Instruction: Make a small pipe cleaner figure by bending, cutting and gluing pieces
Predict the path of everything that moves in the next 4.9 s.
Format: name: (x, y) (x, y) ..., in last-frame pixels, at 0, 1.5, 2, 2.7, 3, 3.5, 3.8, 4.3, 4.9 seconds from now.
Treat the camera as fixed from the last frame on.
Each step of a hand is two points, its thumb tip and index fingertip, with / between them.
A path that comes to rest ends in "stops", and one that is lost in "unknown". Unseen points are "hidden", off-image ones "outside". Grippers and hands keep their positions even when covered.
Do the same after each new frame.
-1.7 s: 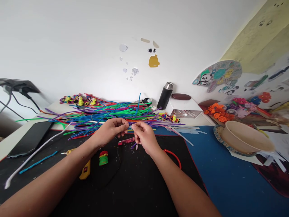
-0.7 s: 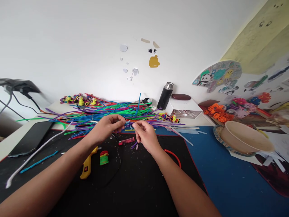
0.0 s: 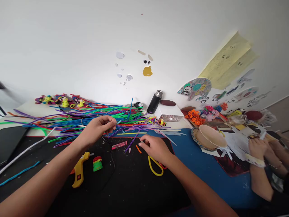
short light blue pipe cleaner piece: (118, 122) (121, 125) (123, 127) (123, 126) (124, 128) (125, 130) stops
scissors with red and yellow handles: (154, 163) (159, 156) (154, 159) (135, 153) (132, 153) (131, 151) (131, 150) (131, 150) (151, 151)
left hand: (120, 121)/(115, 126) (123, 122)/(117, 129) (124, 124)/(120, 130) (124, 124)/(119, 130) (124, 127)/(121, 131) (126, 129)/(124, 133) (127, 129)/(124, 133) stops
right hand: (140, 143)/(140, 142) (159, 154)/(158, 157) (151, 159)/(146, 157) (134, 149)/(126, 150) (127, 149)/(124, 149) (125, 146)/(122, 147) (125, 146)/(122, 148) (123, 146)/(122, 149) (148, 155)/(148, 149)

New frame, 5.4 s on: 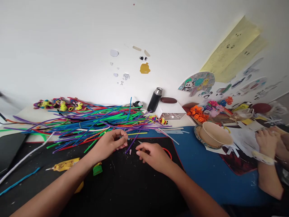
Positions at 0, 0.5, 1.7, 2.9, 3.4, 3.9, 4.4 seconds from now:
left hand: (131, 136)/(126, 141) (129, 135)/(125, 139) (126, 136)/(125, 137) (129, 137)/(125, 140) (130, 135)/(124, 137) (132, 135)/(125, 138) (132, 137)/(129, 134)
right hand: (137, 151)/(135, 151) (129, 136)/(129, 140) (124, 138)/(126, 140) (131, 139)/(132, 142) (134, 136)/(132, 138) stops

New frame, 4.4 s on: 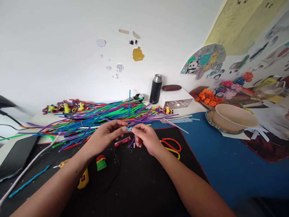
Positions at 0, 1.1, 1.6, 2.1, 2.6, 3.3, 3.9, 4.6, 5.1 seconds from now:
left hand: (129, 128)/(128, 127) (130, 134)/(129, 136) (127, 125)/(125, 130) (126, 128)/(124, 130) (125, 124)/(121, 129) (130, 128)/(125, 133) (128, 128)/(125, 133) (131, 134)/(129, 129) (130, 133)/(126, 132)
right hand: (132, 128)/(133, 131) (131, 134)/(131, 137) (133, 129)/(134, 131) (131, 130)/(133, 132) (133, 126)/(134, 129) (132, 127)/(133, 132) stops

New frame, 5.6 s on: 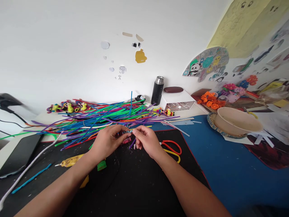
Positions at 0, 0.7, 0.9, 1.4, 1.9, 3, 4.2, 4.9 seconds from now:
short light blue pipe cleaner piece: (130, 131) (131, 130) (131, 131) (131, 131) (130, 131) (129, 137) (123, 134) (123, 133)
scissors with red and yellow handles: (168, 149) (168, 149) (168, 149) (168, 149) (168, 149) (168, 149) (168, 149) (163, 148)
left hand: (130, 133)/(128, 132) (128, 130)/(127, 132) (129, 132)/(127, 133) (130, 132)/(128, 133) (131, 136)/(127, 134) (131, 136)/(128, 140) (128, 131)/(124, 136) (127, 131)/(124, 135)
right hand: (132, 129)/(134, 134) (134, 127)/(134, 131) (133, 128)/(134, 132) (133, 127)/(134, 132) (133, 127)/(136, 132) (130, 131)/(131, 134) (144, 139)/(144, 138) (170, 156)/(164, 147)

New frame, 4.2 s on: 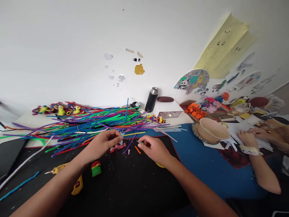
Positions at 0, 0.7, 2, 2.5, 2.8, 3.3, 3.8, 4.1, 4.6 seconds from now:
scissors with red and yellow handles: (160, 165) (155, 153) (145, 160) (145, 160) (147, 161) (154, 157) (147, 163) (140, 154) (130, 150)
left hand: (126, 138)/(121, 142) (126, 138)/(121, 141) (126, 139)/(122, 142) (127, 140)/(123, 143) (126, 138)/(122, 142) (126, 138)/(123, 143) (126, 138)/(123, 143) (125, 137)/(122, 141) (121, 134)/(119, 138)
right hand: (139, 145)/(139, 143) (161, 160)/(155, 152) (142, 179)/(143, 160) (148, 170)/(145, 162) (149, 170)/(150, 165) (158, 152)/(151, 157) (145, 163)/(145, 161) (143, 151)/(138, 152) (142, 142)/(122, 145)

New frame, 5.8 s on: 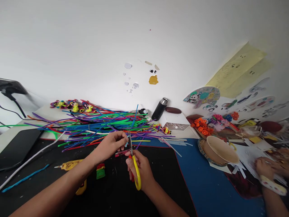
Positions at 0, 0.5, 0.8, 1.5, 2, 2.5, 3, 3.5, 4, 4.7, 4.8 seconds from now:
short light blue pipe cleaner piece: (126, 143) (128, 145) (128, 145) (128, 145) (130, 141) (132, 138) (131, 138) (132, 140) (133, 143) stops
scissors with red and yellow handles: (134, 162) (134, 162) (134, 162) (141, 162) (158, 161) (162, 163) stops
left hand: (132, 138)/(127, 143) (133, 141)/(127, 144) (133, 143)/(128, 145) (132, 142)/(128, 144) (132, 137)/(128, 141) (132, 137)/(129, 138) (132, 136)/(129, 139) (134, 138)/(129, 141) (135, 142)/(128, 146) (133, 146)/(131, 146) (133, 145)/(131, 146)
right hand: (125, 157)/(125, 156) (125, 158)/(125, 157) (125, 157)/(126, 158) (132, 158)/(133, 162) (161, 166)/(157, 158) (135, 146)/(132, 148) (134, 137)/(131, 141) (136, 140)/(133, 144) (136, 141)/(134, 146) (134, 143)/(132, 148) (134, 143)/(133, 148)

